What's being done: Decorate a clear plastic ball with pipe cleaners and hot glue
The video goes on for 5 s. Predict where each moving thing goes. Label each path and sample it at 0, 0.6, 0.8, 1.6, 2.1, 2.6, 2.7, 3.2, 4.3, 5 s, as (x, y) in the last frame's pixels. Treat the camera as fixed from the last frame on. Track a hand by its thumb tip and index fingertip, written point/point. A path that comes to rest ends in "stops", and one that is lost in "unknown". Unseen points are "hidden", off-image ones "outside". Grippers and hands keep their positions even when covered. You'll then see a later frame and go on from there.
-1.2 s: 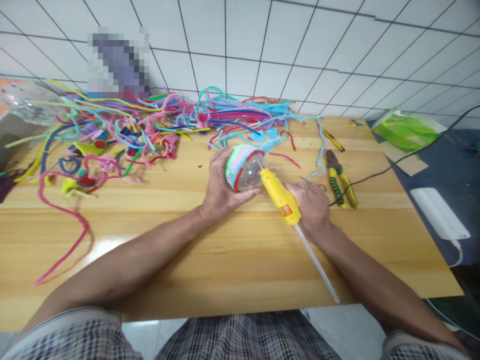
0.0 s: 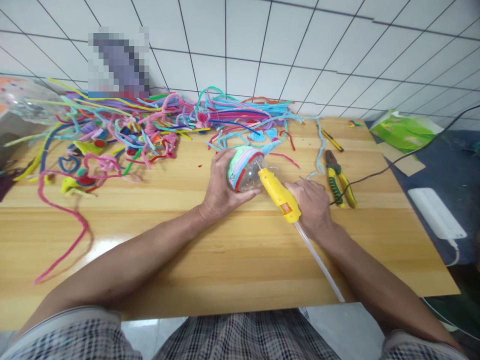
yellow hot glue gun: (281, 196) (280, 197) (286, 193) (277, 197) (278, 195) (276, 196) (280, 194) (276, 196) (273, 198) (293, 193)

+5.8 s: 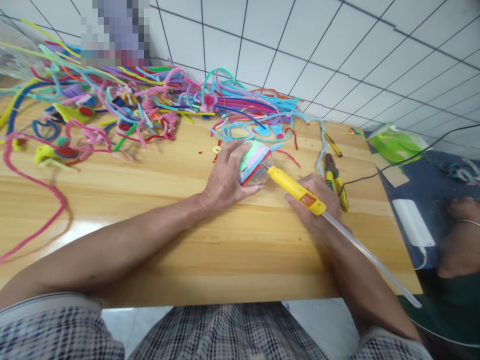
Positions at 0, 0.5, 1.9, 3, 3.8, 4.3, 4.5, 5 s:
right hand: (286, 193)/(289, 189) (287, 193)/(289, 192) (287, 194)/(292, 197) (287, 194)/(294, 199) stops

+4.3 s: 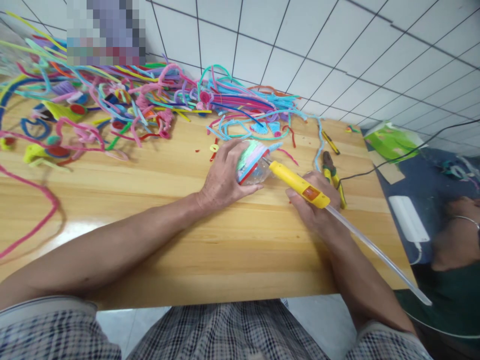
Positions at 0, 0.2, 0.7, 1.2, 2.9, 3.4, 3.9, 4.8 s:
yellow hot glue gun: (299, 185) (299, 185) (297, 186) (295, 187) (371, 169) stops
small red pipe cleaner piece: hidden hidden hidden hidden (295, 201) (294, 203) (298, 192) (262, 169)
left hand: (259, 185)/(251, 143) (261, 184)/(251, 143) (259, 185)/(251, 143) (258, 185)/(251, 143) (260, 192)/(248, 144) (261, 194)/(251, 144) (264, 195)/(254, 147) (266, 197)/(259, 151)
right hand: (288, 189)/(296, 196) (288, 188)/(296, 195) (286, 190)/(294, 197) (287, 189)/(292, 197) (361, 183)/(371, 184) (293, 199)/(288, 200) (294, 189)/(293, 187) (265, 161)/(272, 165)

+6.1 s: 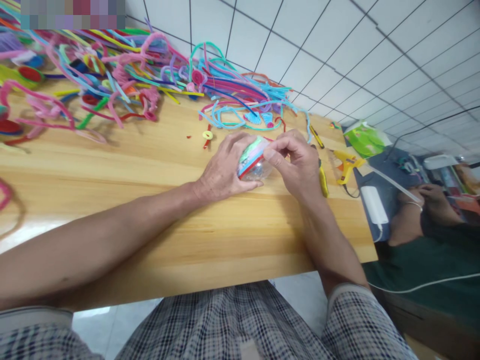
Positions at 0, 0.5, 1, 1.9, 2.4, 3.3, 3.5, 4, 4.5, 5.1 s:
left hand: (262, 186)/(258, 139) (261, 186)/(258, 139) (261, 180)/(250, 130) (258, 177)/(245, 146) (253, 172)/(243, 146) (249, 162)/(249, 142) (251, 163)/(248, 143) stops
right hand: (261, 148)/(267, 156) (261, 151)/(262, 154) (270, 149)/(278, 137) (251, 171)/(271, 151) (249, 173)/(273, 149) (251, 174)/(272, 149) (251, 174)/(271, 149) stops

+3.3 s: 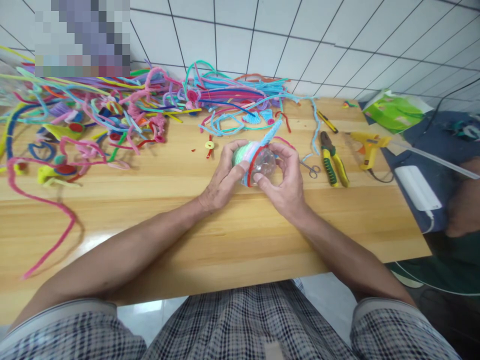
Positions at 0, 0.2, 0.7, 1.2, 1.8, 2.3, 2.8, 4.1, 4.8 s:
left hand: (246, 165)/(246, 144) (249, 165)/(246, 145) (249, 165)/(246, 147) (249, 165)/(246, 148) (249, 166)/(246, 149) (249, 166)/(247, 149) (253, 169)/(249, 150) stops
right hand: (253, 175)/(270, 147) (253, 176)/(269, 148) (253, 176)/(268, 147) (252, 176)/(267, 148) (250, 176)/(265, 149) (256, 173)/(268, 148) (255, 172)/(268, 148) (264, 168)/(268, 150) (292, 142)/(285, 161)

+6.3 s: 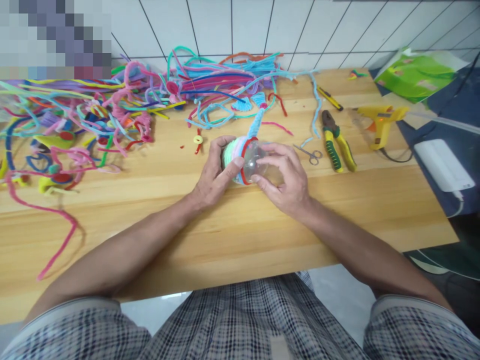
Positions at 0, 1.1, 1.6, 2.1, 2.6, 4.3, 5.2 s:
clear plastic ball wrapped in pipe cleaners: (243, 160) (246, 160) (246, 160) (246, 160) (247, 161) (246, 166) (251, 175)
left hand: (240, 163)/(235, 142) (238, 165)/(235, 141) (236, 168)/(235, 142) (232, 165)/(234, 141) (229, 162)/(233, 141) unknown
right hand: (250, 181)/(253, 163) (248, 181)/(256, 143) (249, 182)/(257, 143) (249, 181)/(257, 143) (248, 182)/(256, 143) (243, 188)/(256, 150) (274, 173)/(271, 148)

